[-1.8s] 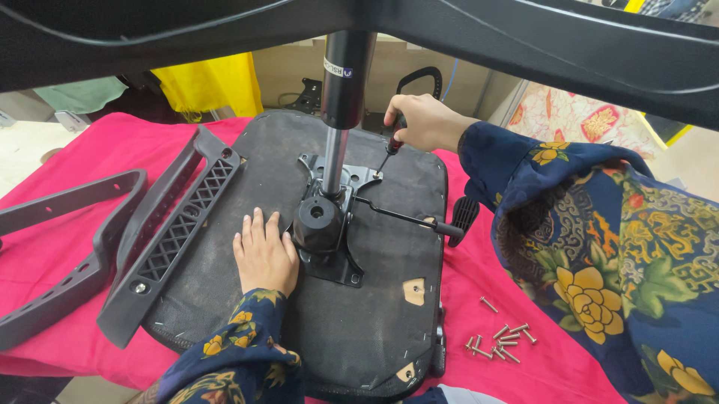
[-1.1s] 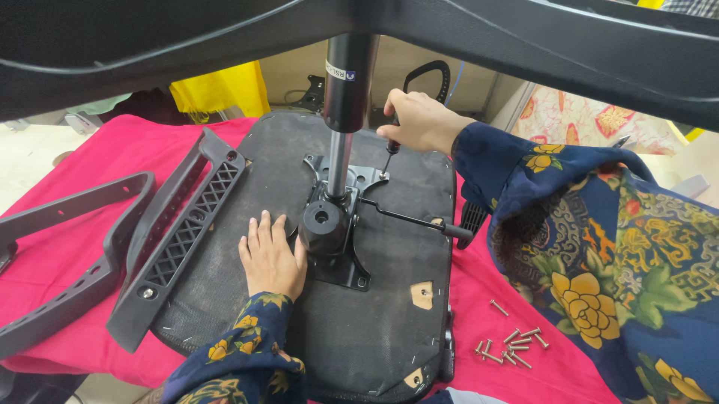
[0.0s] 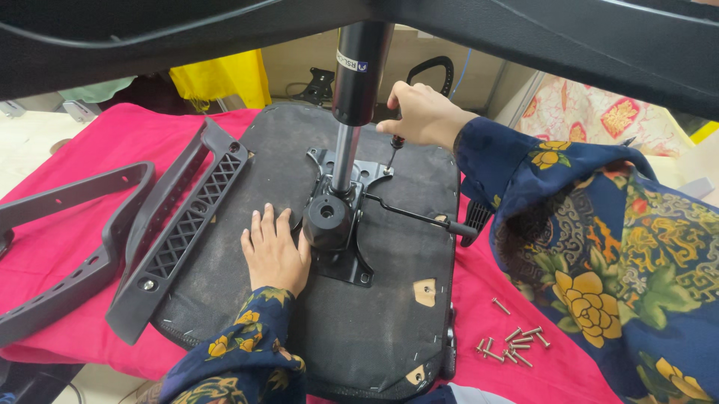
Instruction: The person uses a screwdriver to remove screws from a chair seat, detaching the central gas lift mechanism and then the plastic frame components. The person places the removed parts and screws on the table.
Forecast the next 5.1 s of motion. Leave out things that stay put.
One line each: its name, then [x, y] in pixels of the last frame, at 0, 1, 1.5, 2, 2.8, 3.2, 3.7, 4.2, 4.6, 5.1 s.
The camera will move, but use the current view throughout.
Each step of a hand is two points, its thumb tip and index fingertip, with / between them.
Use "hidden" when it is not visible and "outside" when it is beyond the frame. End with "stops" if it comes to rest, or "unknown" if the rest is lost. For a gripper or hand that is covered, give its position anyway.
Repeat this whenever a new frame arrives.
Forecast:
right hand: [387, 129]/[396, 107] [390, 131]/[392, 111] [398, 132]/[394, 111] [401, 132]/[392, 113] [393, 117]/[401, 112] [387, 120]/[398, 105] [392, 131]/[396, 109] [398, 133]/[391, 118] [396, 126]/[396, 113] [398, 120]/[397, 112]

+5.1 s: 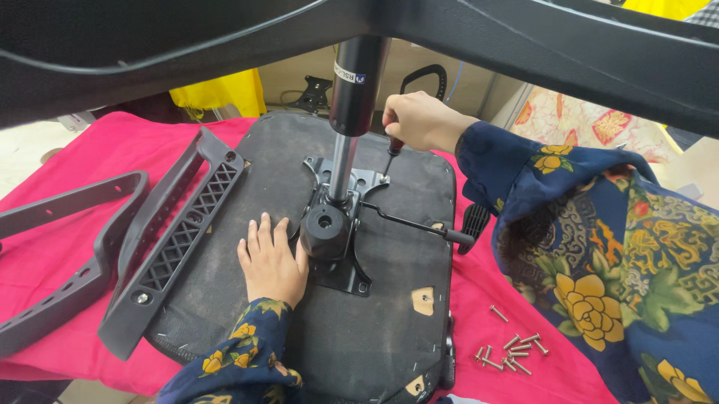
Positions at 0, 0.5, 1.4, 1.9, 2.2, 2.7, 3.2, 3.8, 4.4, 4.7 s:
right hand: [393, 131]/[393, 122] [398, 132]/[396, 121] [384, 130]/[389, 123] [387, 129]/[397, 120] [387, 142]/[380, 121] [394, 141]/[384, 120] [388, 141]/[378, 126] [385, 144]/[380, 124] [379, 144]/[381, 123] [384, 132]/[386, 121]

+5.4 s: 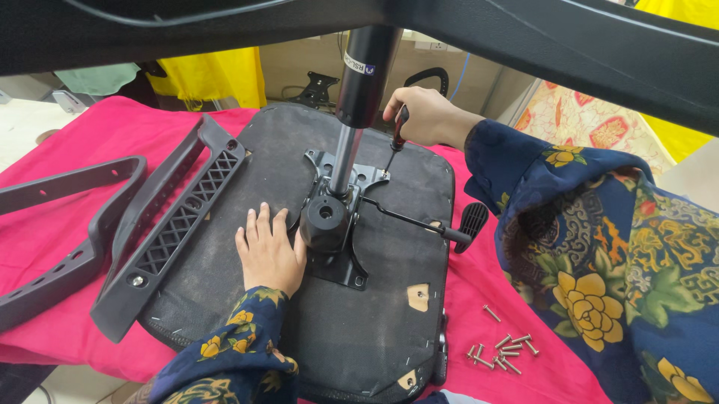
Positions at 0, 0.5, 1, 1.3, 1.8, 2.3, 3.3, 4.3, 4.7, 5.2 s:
right hand: [403, 135]/[394, 119] [406, 141]/[396, 121] [395, 133]/[392, 101] [399, 124]/[404, 113] [392, 119]/[403, 111] [383, 132]/[394, 111] [406, 132]/[397, 109] [401, 132]/[393, 118] [391, 118]/[409, 104] [410, 127]/[392, 108]

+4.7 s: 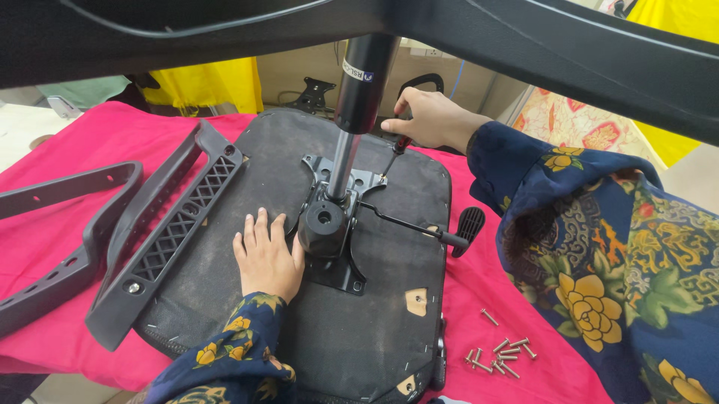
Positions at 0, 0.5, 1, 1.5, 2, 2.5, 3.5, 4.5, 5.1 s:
left hand: [299, 237]/[279, 215] [299, 237]/[280, 216] [301, 239]/[282, 217] [302, 240]/[282, 219] [302, 238]/[282, 218] [302, 245]/[287, 220] [327, 259]/[290, 221] stops
right hand: [386, 127]/[405, 112] [405, 135]/[388, 117] [402, 131]/[397, 129] [387, 135]/[400, 119] [406, 140]/[401, 127] [408, 155]/[403, 134] [389, 140]/[404, 129] [394, 138]/[402, 132] [399, 133]/[412, 126]

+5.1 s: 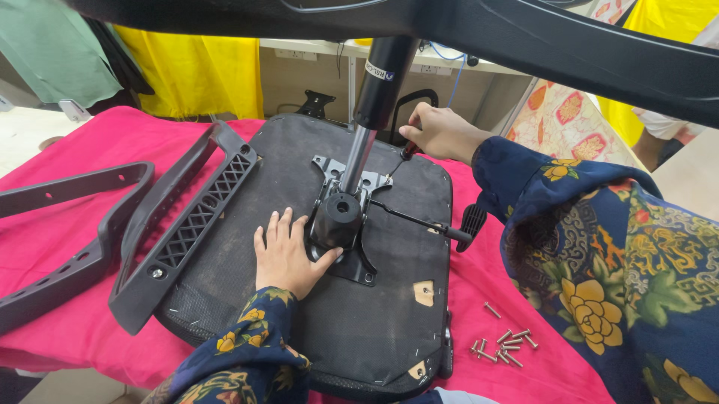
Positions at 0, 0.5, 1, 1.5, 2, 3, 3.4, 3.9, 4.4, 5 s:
black and red screwdriver: [408, 151] [406, 153] [398, 153] [402, 147] [407, 146] [406, 147] [406, 155] [421, 135] [422, 168] [408, 163]
right hand: [406, 133]/[417, 127] [401, 139]/[411, 124] [394, 147]/[391, 128] [405, 140]/[398, 122] [406, 130]/[408, 123] [405, 132]/[411, 122] [406, 156]/[400, 146] [426, 110]/[435, 108] [428, 176]/[429, 170] [400, 191]/[410, 184]

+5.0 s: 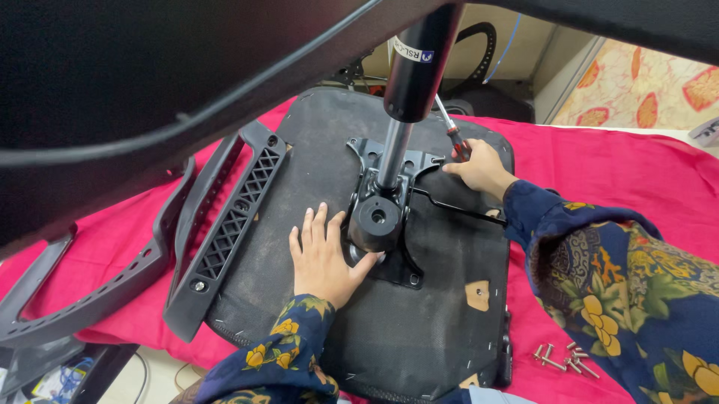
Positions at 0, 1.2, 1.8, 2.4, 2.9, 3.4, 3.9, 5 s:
black and red screwdriver: [455, 135] [510, 153] [626, 289] [530, 276] [418, 284] [330, 256] [227, 276] [167, 283]
silver screw: [440, 160] [489, 192] [589, 336] hidden hidden hidden hidden hidden
left hand: [378, 255]/[338, 212] [377, 254]/[336, 214] [372, 255]/[334, 220] [365, 281]/[332, 223] [313, 256]/[304, 240] [255, 256]/[228, 222] [219, 317]/[213, 309] [233, 321]/[215, 311]
right hand: [446, 169]/[458, 159] [484, 192]/[497, 195] [591, 325]/[600, 322] [510, 314]/[522, 318] [405, 323]/[416, 322] [322, 293]/[335, 297] [232, 295]/[263, 253] [164, 245]/[180, 239]

